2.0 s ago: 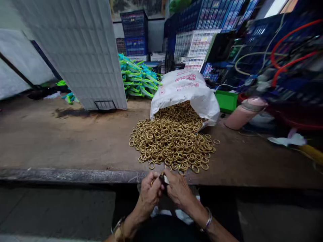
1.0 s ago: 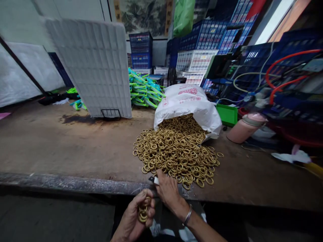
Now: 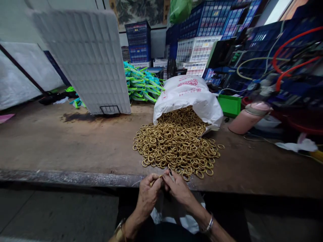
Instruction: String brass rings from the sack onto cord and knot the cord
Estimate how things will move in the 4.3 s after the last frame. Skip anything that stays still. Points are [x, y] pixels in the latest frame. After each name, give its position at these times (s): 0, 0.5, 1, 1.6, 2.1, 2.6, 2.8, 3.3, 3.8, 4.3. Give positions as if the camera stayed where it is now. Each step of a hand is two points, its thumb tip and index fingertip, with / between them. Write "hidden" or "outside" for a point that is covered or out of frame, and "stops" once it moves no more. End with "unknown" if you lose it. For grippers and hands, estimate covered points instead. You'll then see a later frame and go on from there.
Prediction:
small knife with white handle: [171, 175] [172, 177] [171, 179] [166, 184] [164, 178] [157, 162] [158, 162] [169, 161] [176, 170] [175, 174]
handful of brass rings: hidden hidden hidden hidden hidden [145, 198] [145, 194] [151, 187] hidden hidden
brass ring: [160, 177] [162, 179] [162, 180] [161, 181] [161, 186] hidden hidden hidden hidden hidden
left hand: [164, 177]/[163, 184] [162, 179]/[163, 190] [160, 179]/[161, 187] [161, 183]/[161, 191] [157, 188]/[159, 199] [151, 182]/[151, 184] [150, 180]/[153, 180] [154, 172]/[155, 179] [166, 179]/[170, 177] [167, 178]/[165, 186]
right hand: [163, 174]/[164, 181] [164, 177]/[166, 181] [166, 178]/[164, 181] [169, 190]/[162, 188] [169, 183]/[163, 178] [165, 164]/[159, 157] [165, 164]/[159, 159] [167, 162]/[164, 160] [168, 174]/[168, 175] [165, 174]/[167, 179]

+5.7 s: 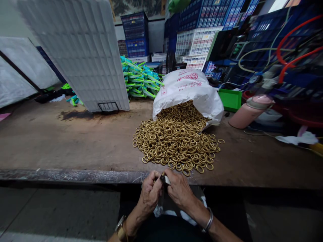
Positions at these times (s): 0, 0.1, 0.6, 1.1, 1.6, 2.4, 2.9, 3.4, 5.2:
small knife with white handle: [166, 179] [165, 179] [166, 181] [160, 161] [153, 155] [179, 164] [180, 172] [171, 179] [165, 164]
handful of brass rings: hidden hidden hidden [147, 193] [145, 186] hidden hidden hidden hidden
left hand: [163, 177]/[161, 184] [163, 177]/[162, 185] [161, 183]/[161, 191] [149, 177]/[155, 188] [148, 173]/[151, 177] [167, 176]/[172, 174] [173, 173]/[171, 183] [170, 174]/[167, 181] unknown
right hand: [170, 183]/[164, 180] [171, 183]/[164, 180] [171, 185]/[165, 183] [166, 166]/[159, 158] [160, 156]/[155, 152] [169, 168]/[169, 170] [170, 170]/[170, 176] [176, 183]/[170, 182] [174, 167]/[167, 162]

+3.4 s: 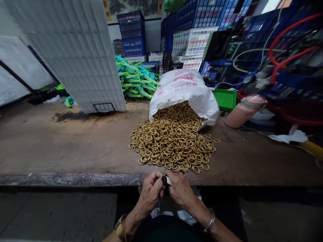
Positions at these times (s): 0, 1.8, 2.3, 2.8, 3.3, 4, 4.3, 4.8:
small knife with white handle: [167, 180] [161, 166] [171, 160] [176, 158] [174, 159] [171, 160] stops
brass ring: hidden hidden [166, 165] [166, 159] [164, 159] [162, 162] stops
right hand: [172, 185]/[166, 183] [170, 168]/[163, 163] [170, 159]/[166, 158] [168, 155]/[168, 161] [167, 157]/[166, 161] [162, 158]/[163, 163] [162, 159]/[162, 164] [160, 159]/[162, 166]

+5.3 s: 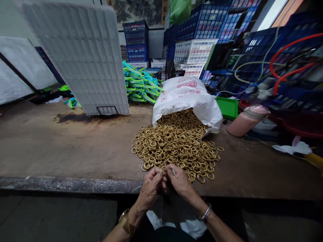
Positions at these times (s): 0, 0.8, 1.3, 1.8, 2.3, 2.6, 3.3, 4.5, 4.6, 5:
small knife with white handle: [173, 171] [163, 176] [165, 176] [169, 175] [170, 177] [171, 177] [168, 179] [151, 173] [148, 172] [150, 167]
handful of brass rings: hidden hidden hidden hidden hidden hidden hidden [148, 204] [149, 203] [144, 193]
brass ring: hidden hidden [158, 176] [157, 177] [158, 181] [159, 182] [157, 186] hidden hidden hidden
left hand: [161, 172]/[164, 177] [159, 175]/[160, 181] [158, 179]/[159, 185] [156, 177]/[157, 184] [156, 177]/[157, 177] [156, 177]/[156, 179] [160, 181]/[162, 182] [152, 191]/[154, 197] [149, 189]/[151, 198] [145, 181]/[148, 182]
right hand: [167, 169]/[167, 175] [165, 178]/[162, 178] [159, 175]/[160, 180] [159, 175]/[160, 180] [159, 176]/[162, 182] [161, 176]/[163, 181] [158, 181]/[159, 184] [156, 176]/[148, 166] [156, 175]/[147, 166] [158, 171]/[150, 165]

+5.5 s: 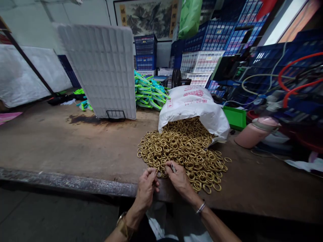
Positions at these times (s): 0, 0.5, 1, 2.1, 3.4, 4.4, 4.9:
small knife with white handle: [173, 168] [174, 176] [174, 180] [166, 187] [151, 172] [171, 182] [176, 186]
brass ring: [166, 169] [165, 177] [164, 181] [163, 182] hidden hidden hidden
brass ring: hidden hidden hidden hidden hidden [160, 181] [166, 187]
left hand: [157, 171]/[155, 171] [166, 177]/[165, 181] [164, 181]/[163, 189] [164, 184]/[163, 191] [143, 184]/[142, 190] [159, 181]/[159, 186] [166, 186]/[167, 198]
right hand: [166, 166]/[164, 169] [165, 173]/[167, 182] [165, 177]/[166, 186] [171, 190]/[164, 188] [158, 175]/[152, 167] [163, 180]/[163, 183] [166, 184]/[169, 189]

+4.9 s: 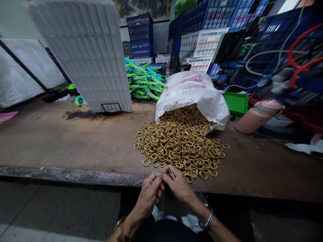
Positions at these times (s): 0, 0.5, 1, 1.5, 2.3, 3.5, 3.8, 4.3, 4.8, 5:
small knife with white handle: [172, 174] [173, 172] [166, 181] [162, 172] [160, 157] [173, 176] [171, 178] [166, 181] [167, 175] [165, 178]
handful of brass rings: hidden hidden hidden hidden [145, 187] hidden hidden hidden [153, 197] [148, 193]
brass ring: [161, 175] [163, 177] [163, 177] [161, 188] hidden hidden hidden hidden hidden hidden
brass ring: hidden hidden hidden hidden hidden [165, 176] [167, 176] [165, 176] [159, 182] hidden
left hand: [161, 175]/[162, 186] [162, 176]/[162, 183] [163, 179]/[162, 187] [159, 186]/[163, 199] [148, 174]/[148, 179] [168, 180]/[166, 184] [166, 178]/[165, 182] [166, 178]/[163, 182] [157, 180]/[157, 185] [152, 178]/[150, 183]
right hand: [162, 173]/[165, 177] [165, 171]/[165, 177] [171, 186]/[164, 183] [170, 177]/[162, 171] [160, 159]/[157, 159] [165, 171]/[167, 182] [171, 180]/[165, 179] [170, 185]/[164, 182] [175, 179]/[167, 174] [175, 183]/[165, 176]

